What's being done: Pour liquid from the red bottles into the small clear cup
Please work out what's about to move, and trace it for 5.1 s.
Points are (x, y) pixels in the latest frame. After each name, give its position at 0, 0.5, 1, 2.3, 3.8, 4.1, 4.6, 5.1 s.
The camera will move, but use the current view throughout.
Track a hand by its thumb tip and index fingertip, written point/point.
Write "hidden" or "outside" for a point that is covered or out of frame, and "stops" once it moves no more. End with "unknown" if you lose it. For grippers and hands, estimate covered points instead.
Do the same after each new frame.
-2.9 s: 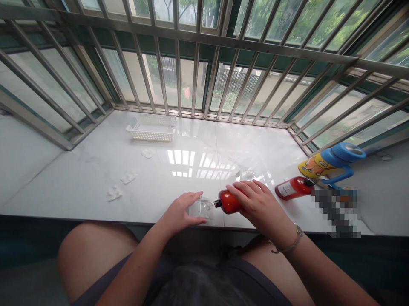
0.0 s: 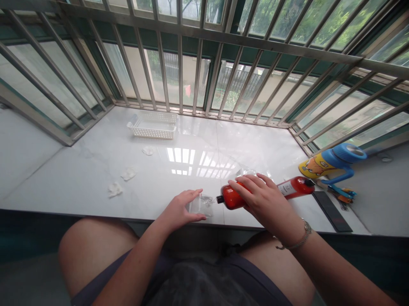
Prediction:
right hand: (245, 194)/(229, 183) (243, 194)/(228, 183) (242, 194)/(227, 183) (241, 194)/(225, 183) (242, 191)/(223, 183) (241, 191)/(223, 183) (238, 191)/(222, 184) (236, 191)/(221, 184)

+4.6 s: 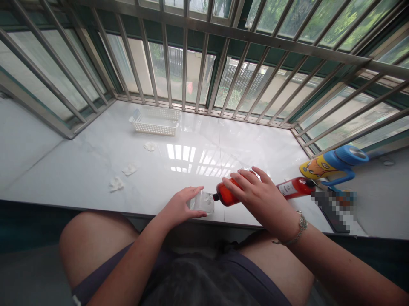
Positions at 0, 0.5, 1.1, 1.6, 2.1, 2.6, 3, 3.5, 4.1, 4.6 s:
open red bottle: (234, 190) (233, 191) (230, 190) (229, 190) (228, 190) (228, 190) (229, 196) (234, 199) (226, 199) (227, 197)
small clear square cup: (203, 202) (203, 202) (203, 202) (203, 202) (203, 202) (203, 202) (202, 203) (200, 197) (187, 176) (183, 162)
left hand: (206, 216)/(205, 188) (206, 215)/(205, 187) (206, 216)/(204, 188) (206, 216)/(205, 188) (206, 216)/(205, 188) (206, 216)/(205, 188) (205, 217)/(204, 190) (201, 210)/(196, 185) (189, 191)/(182, 161) (187, 177)/(177, 147)
right hand: (241, 189)/(225, 181) (238, 189)/(224, 181) (237, 188)/(221, 182) (238, 189)/(220, 182) (236, 189)/(220, 183) (235, 188)/(219, 182) (240, 196)/(223, 184) (222, 207)/(233, 187) (213, 208)/(225, 186) (246, 215)/(250, 201)

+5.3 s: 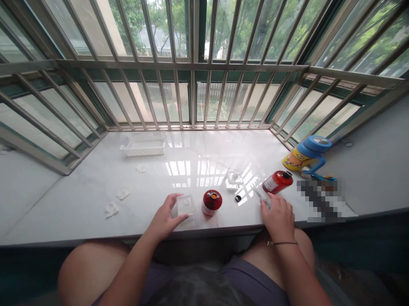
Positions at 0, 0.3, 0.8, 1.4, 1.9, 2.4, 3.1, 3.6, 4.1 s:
small clear square cup: (185, 207) (185, 207) (183, 207) (182, 211) (178, 210) (176, 210) (177, 214) stops
white pump top with tube: (263, 197) (261, 196) (246, 200) hidden hidden (177, 206) stops
left hand: (187, 214)/(182, 197) (187, 215)/(182, 197) (184, 216)/(180, 197) (185, 220)/(179, 195) (185, 217)/(180, 197) (179, 221)/(176, 199) stops
right hand: (263, 201)/(268, 194) (260, 198)/(264, 194) (243, 204)/(244, 194) (191, 206)/(191, 205) (185, 208)/(183, 207) (178, 216)/(173, 193) (181, 222)/(190, 196) (183, 222)/(189, 200) (179, 214)/(187, 192)

